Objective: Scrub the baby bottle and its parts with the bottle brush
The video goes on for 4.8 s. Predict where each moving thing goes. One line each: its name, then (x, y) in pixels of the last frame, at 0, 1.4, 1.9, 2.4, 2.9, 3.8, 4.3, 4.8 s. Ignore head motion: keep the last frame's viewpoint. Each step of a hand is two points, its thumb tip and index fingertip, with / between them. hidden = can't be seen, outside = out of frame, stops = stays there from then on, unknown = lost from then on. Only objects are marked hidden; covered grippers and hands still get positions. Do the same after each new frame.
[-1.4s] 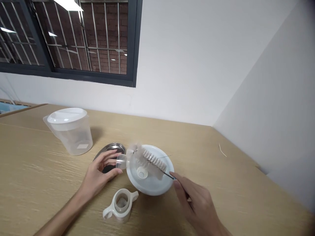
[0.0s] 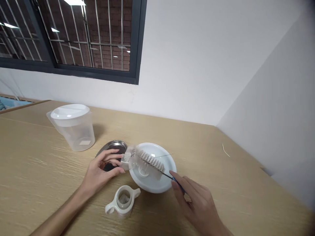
clear plastic bottle cap: (127, 162) (126, 160) (126, 163) (121, 162) (121, 159) stops
left hand: (123, 168)/(118, 152) (123, 167)/(121, 152) (123, 169)/(123, 154) (120, 166)/(123, 157) (122, 166)/(120, 153) (121, 166)/(121, 152) (120, 164)/(120, 148) (121, 165)/(119, 151)

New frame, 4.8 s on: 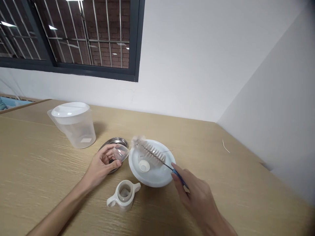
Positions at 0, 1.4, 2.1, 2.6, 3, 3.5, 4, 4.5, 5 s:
clear plastic bottle cap: (121, 153) (122, 158) (120, 154) (121, 151) (123, 152) (122, 153) (120, 148) (117, 146) (117, 152)
left hand: (121, 160)/(119, 147) (125, 167)/(119, 153) (124, 162)/(120, 148) (119, 158)/(118, 144) (122, 160)/(120, 146) (123, 162)/(120, 145) (117, 154)/(119, 145) (113, 147)/(120, 147) (118, 158)/(117, 147)

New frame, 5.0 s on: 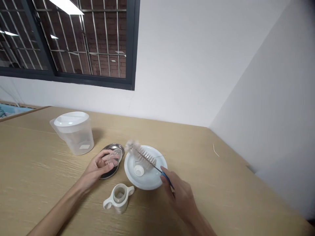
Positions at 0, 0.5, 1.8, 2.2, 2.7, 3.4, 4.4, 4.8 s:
bottle brush with white bristles and blue handle: (151, 164) (148, 165) (150, 168) (152, 167) (151, 168) (147, 173) (147, 175) (145, 179)
clear plastic bottle cap: (114, 158) (119, 158) (118, 159) (117, 158) (118, 159) (117, 162) (114, 162) (117, 171)
left hand: (114, 163)/(114, 153) (115, 165)/(115, 154) (115, 166)/(115, 153) (115, 165)/(115, 153) (118, 165)/(115, 154) (118, 168)/(113, 153) (116, 170)/(113, 153) (119, 178)/(120, 159)
right hand: (164, 179)/(161, 169) (160, 180)/(157, 170) (165, 180)/(161, 166) (167, 180)/(161, 169) (166, 181)/(160, 171) (162, 184)/(156, 172) (159, 183)/(157, 180) (159, 183)/(156, 184)

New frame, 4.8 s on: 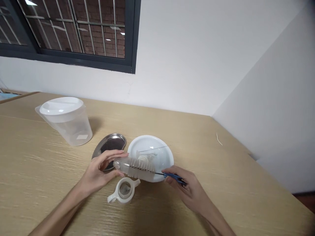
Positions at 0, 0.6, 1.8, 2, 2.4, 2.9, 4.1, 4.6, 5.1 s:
bottle brush with white bristles and blue handle: (151, 172) (149, 173) (149, 172) (149, 173) (148, 172) (148, 169) (145, 168) stops
clear plastic bottle cap: (121, 165) (120, 163) (118, 165) (118, 167) (117, 162) (117, 160) (116, 158) (116, 157) (113, 159)
left hand: (123, 172)/(123, 152) (121, 171)/(121, 147) (122, 175)/(122, 152) (121, 176)/(122, 153) (122, 171)/(120, 152) (122, 166)/(120, 150) (119, 160)/(117, 147) (120, 159)/(119, 148) (117, 163)/(115, 151)

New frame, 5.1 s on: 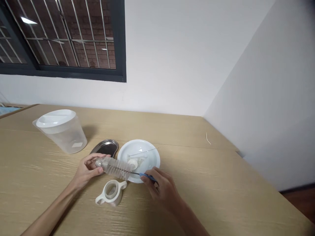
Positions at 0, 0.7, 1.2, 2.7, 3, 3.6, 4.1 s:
bottle brush with white bristles and blue handle: (128, 172) (128, 166) (134, 163) (133, 168) (135, 167) (152, 147) (157, 144)
clear plastic bottle cap: (102, 164) (101, 161) (106, 158) (105, 165) (107, 166) (91, 147) (95, 148)
left hand: (105, 168)/(104, 157) (105, 166)/(104, 155) (108, 164)/(107, 151) (107, 171)/(106, 158) (107, 173)/(106, 159) (94, 149)/(92, 140) (97, 150)/(94, 146)
right hand: (145, 178)/(145, 178) (153, 171)/(152, 179) (161, 163)/(158, 173) (158, 163)/(158, 174) (155, 167)/(153, 170) (166, 156)/(169, 161) (170, 154)/(174, 159)

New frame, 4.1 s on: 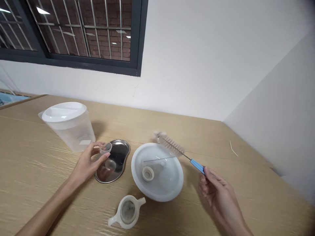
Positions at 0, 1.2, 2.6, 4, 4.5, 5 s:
bottle brush with white bristles and blue handle: (181, 152) (187, 152) stops
clear plastic bottle cap: (105, 149) (115, 146) (115, 145) (115, 147) stops
left hand: (109, 153)/(104, 146) (119, 148)/(120, 141) (118, 147)/(118, 140) (118, 154)/(120, 142) stops
right hand: (203, 169)/(204, 175) (217, 170)/(210, 173) stops

